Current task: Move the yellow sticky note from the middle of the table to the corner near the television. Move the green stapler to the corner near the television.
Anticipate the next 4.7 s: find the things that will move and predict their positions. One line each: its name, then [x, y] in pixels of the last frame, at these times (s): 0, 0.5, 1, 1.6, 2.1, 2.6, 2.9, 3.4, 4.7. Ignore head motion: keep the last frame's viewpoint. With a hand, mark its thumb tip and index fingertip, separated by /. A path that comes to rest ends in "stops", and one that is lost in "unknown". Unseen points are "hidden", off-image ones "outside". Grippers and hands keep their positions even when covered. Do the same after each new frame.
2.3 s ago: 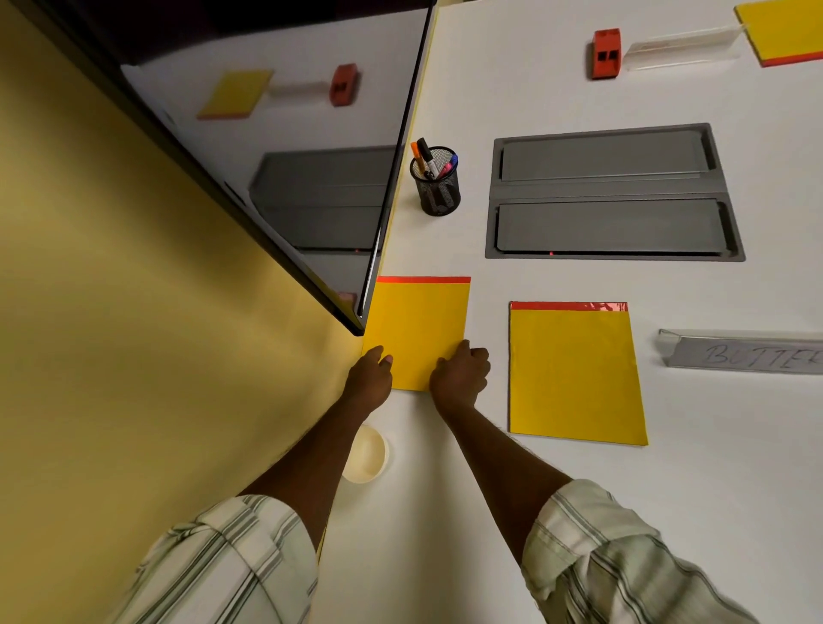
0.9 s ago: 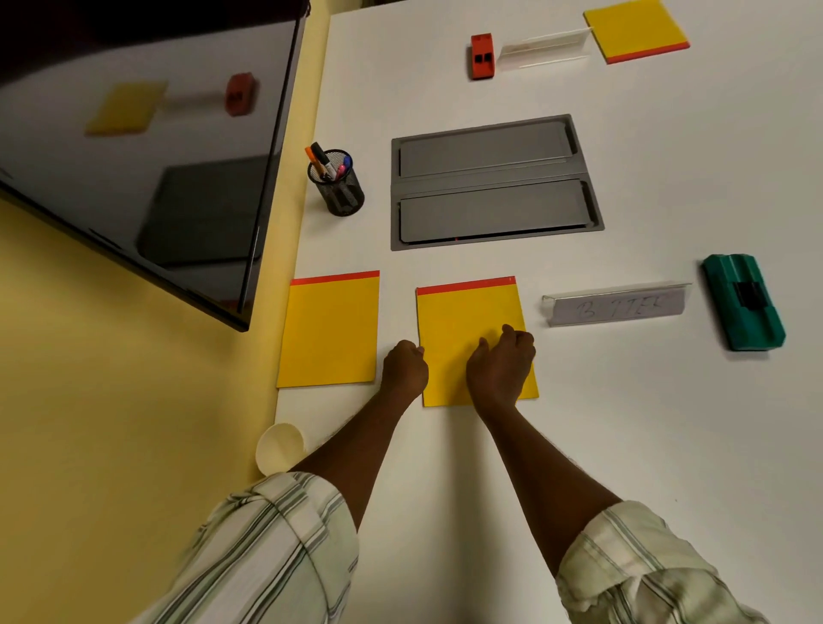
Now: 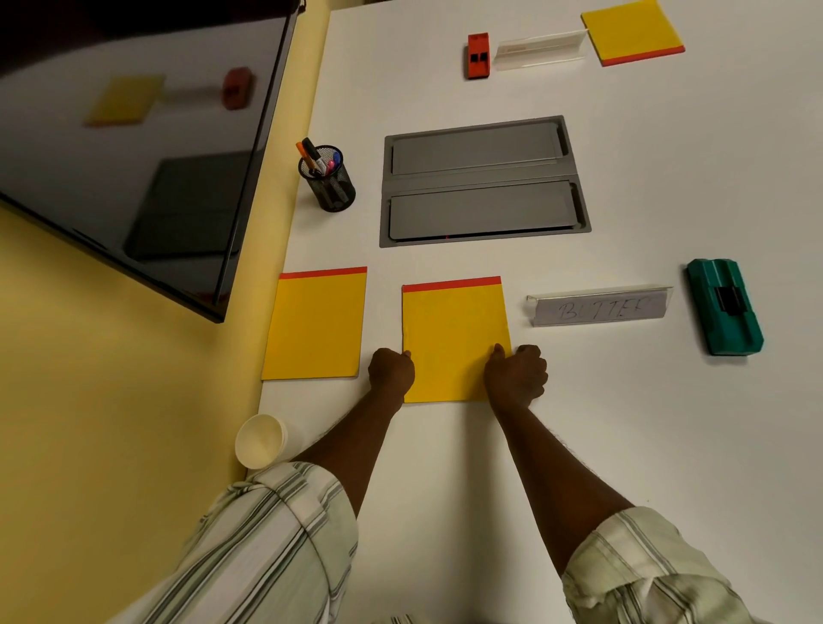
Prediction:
yellow notepad with red strip: [455, 340] [446, 329] [366, 300] [321, 316] [317, 318] stops
left hand: [408, 351]/[396, 364] [386, 353]/[386, 341] [312, 329]/[306, 319] [278, 341]/[270, 346] [281, 343]/[261, 338] [287, 358]/[278, 336] [295, 367]/[287, 346] [330, 336]/[321, 328] [675, 310]/[654, 299]
right hand: [502, 347]/[523, 353] [492, 338]/[496, 348] [420, 305]/[424, 298] [365, 311]/[363, 312] [357, 317]/[358, 311] [349, 341]/[364, 327] [346, 344]/[369, 322] [368, 337]/[374, 331] [708, 320]/[752, 317]

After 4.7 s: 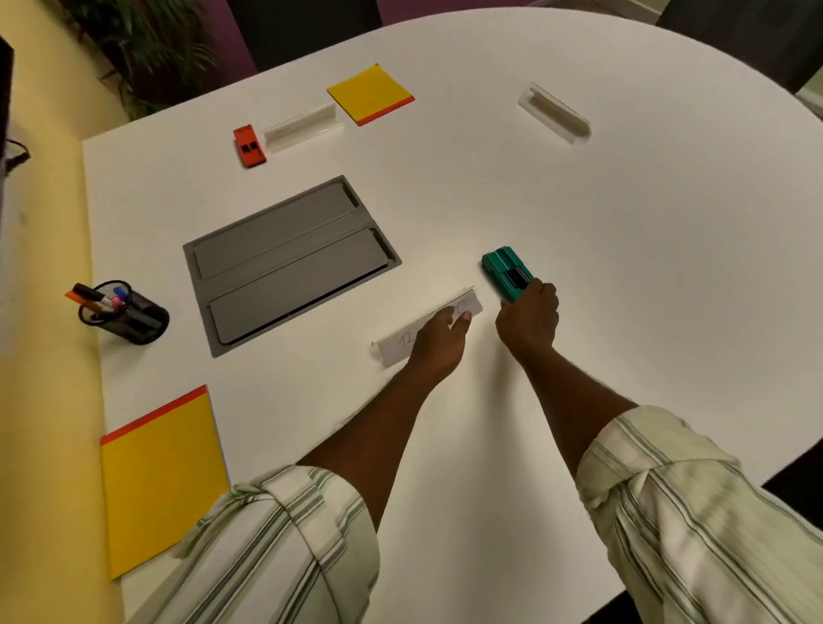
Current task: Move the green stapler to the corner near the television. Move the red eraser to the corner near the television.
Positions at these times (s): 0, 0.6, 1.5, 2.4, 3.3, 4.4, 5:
green stapler-like eraser: [513, 277] [511, 274] [378, 245] [152, 340] [134, 380] [130, 382] [138, 386]
left hand: [468, 311]/[457, 306] [485, 314]/[469, 306] [321, 331]/[303, 337] [150, 438]/[107, 448] [138, 453]/[106, 458] [137, 461]/[107, 464] [211, 471]/[175, 470]
right hand: [506, 302]/[533, 286] [502, 301]/[535, 279] [392, 273]/[407, 241] [178, 359]/[173, 320] [157, 387]/[142, 361] [165, 387]/[163, 347] [254, 414]/[268, 376]

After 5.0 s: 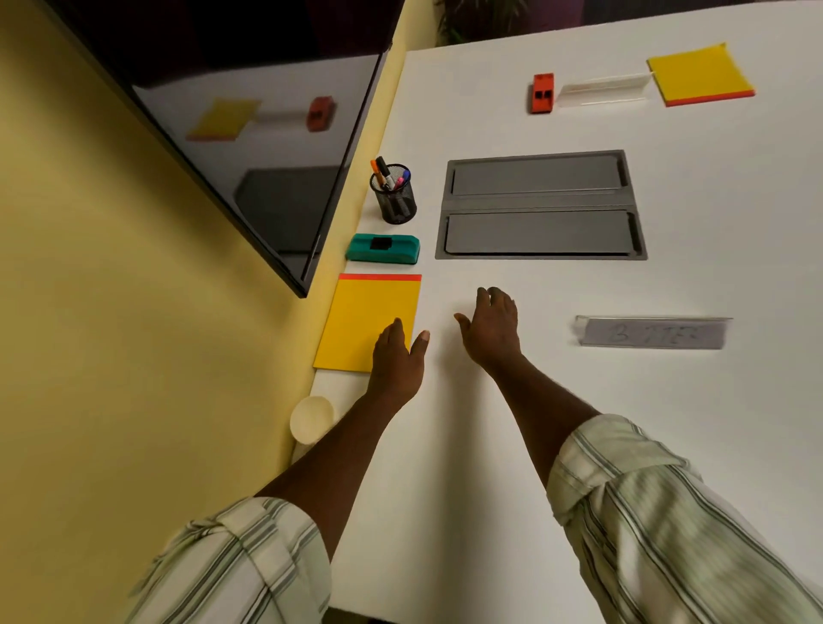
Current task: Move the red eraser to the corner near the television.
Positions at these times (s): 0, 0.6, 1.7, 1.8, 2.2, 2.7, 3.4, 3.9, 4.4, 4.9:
left hand: [425, 334]/[396, 320] [443, 413]/[415, 382] outside outside unknown
right hand: [462, 315]/[485, 293] [484, 410]/[522, 383] outside unknown

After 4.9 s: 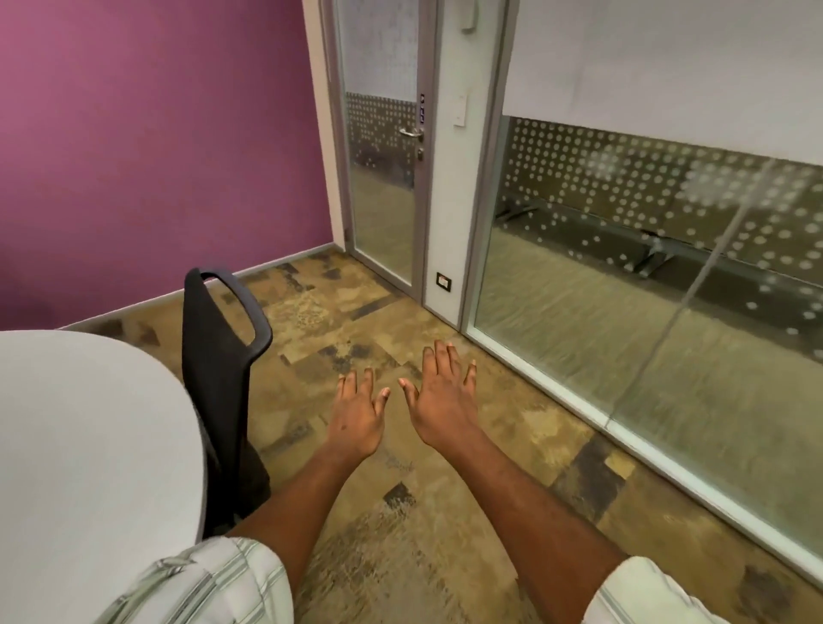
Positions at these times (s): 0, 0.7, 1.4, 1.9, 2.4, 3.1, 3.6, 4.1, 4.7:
left hand: [385, 388]/[365, 366] [337, 226]/[315, 218] [279, 207]/[258, 206] [194, 198]/[172, 199] [82, 188]/[55, 190] outside outside outside outside
right hand: [405, 374]/[430, 343] [352, 248]/[365, 237] [273, 189]/[277, 179] [196, 195]/[198, 187] [107, 202]/[108, 195] outside outside outside outside

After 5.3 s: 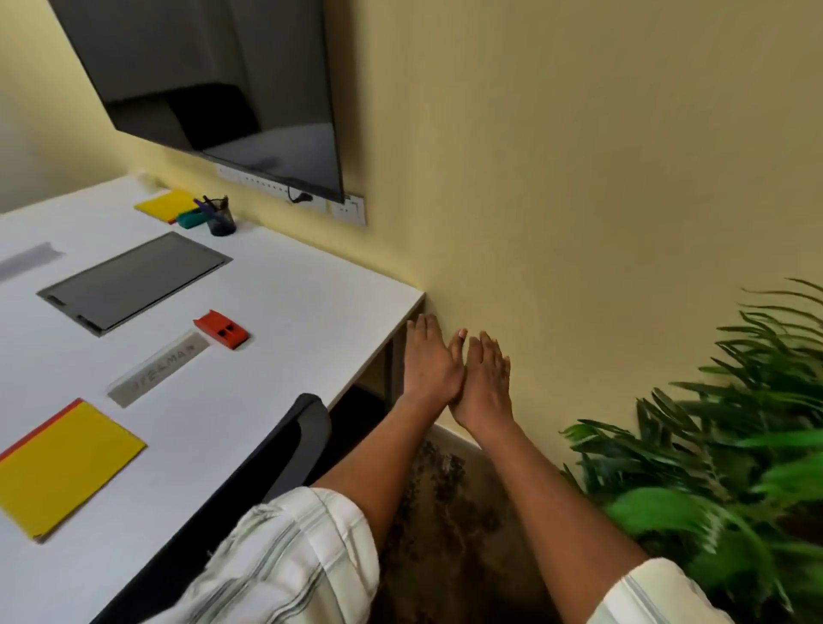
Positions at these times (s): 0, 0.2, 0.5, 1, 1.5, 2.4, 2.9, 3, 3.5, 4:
left hand: [456, 330]/[426, 315] [425, 313]/[403, 303] [396, 301]/[371, 294] [346, 283]/[318, 281] [281, 304]/[256, 304] [224, 320]/[207, 335] [210, 327]/[202, 338] [210, 329]/[205, 338] [188, 336]/[198, 338] [192, 317]/[209, 319]
right hand: [450, 386]/[476, 333] [438, 345]/[459, 311] [409, 301]/[423, 282] [370, 274]/[378, 262] [305, 274]/[313, 261] [248, 293]/[248, 281] [227, 302]/[231, 293] [223, 306]/[227, 296] [200, 330]/[214, 307] [215, 328]/[222, 307]

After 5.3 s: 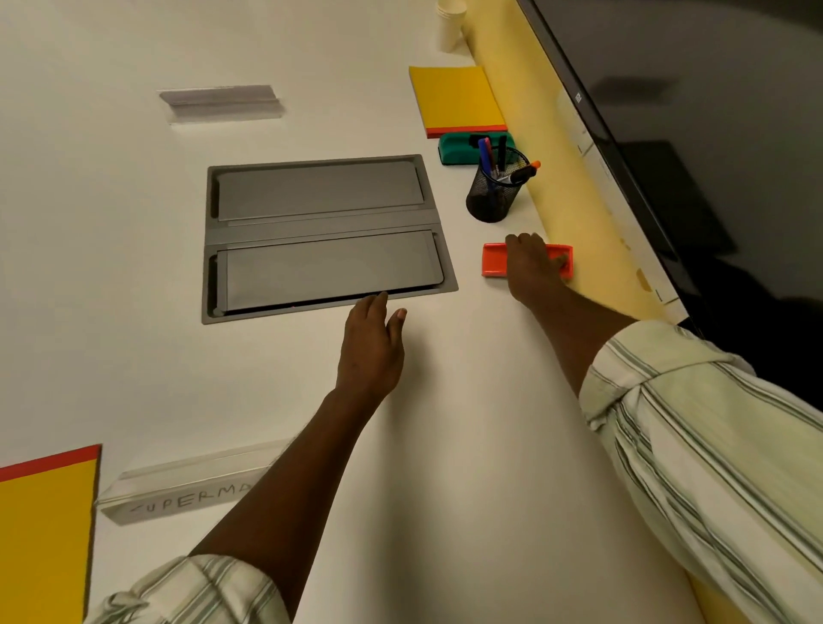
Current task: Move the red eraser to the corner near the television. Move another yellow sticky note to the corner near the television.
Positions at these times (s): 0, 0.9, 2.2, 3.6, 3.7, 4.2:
left hand: [396, 310]/[381, 290] [401, 312]/[381, 293] [386, 373]/[347, 341] outside outside outside
right hand: [517, 283]/[511, 244] [520, 289]/[515, 250] [451, 363]/[449, 301] outside/[112, 604] outside/[86, 619] outside/[18, 605]

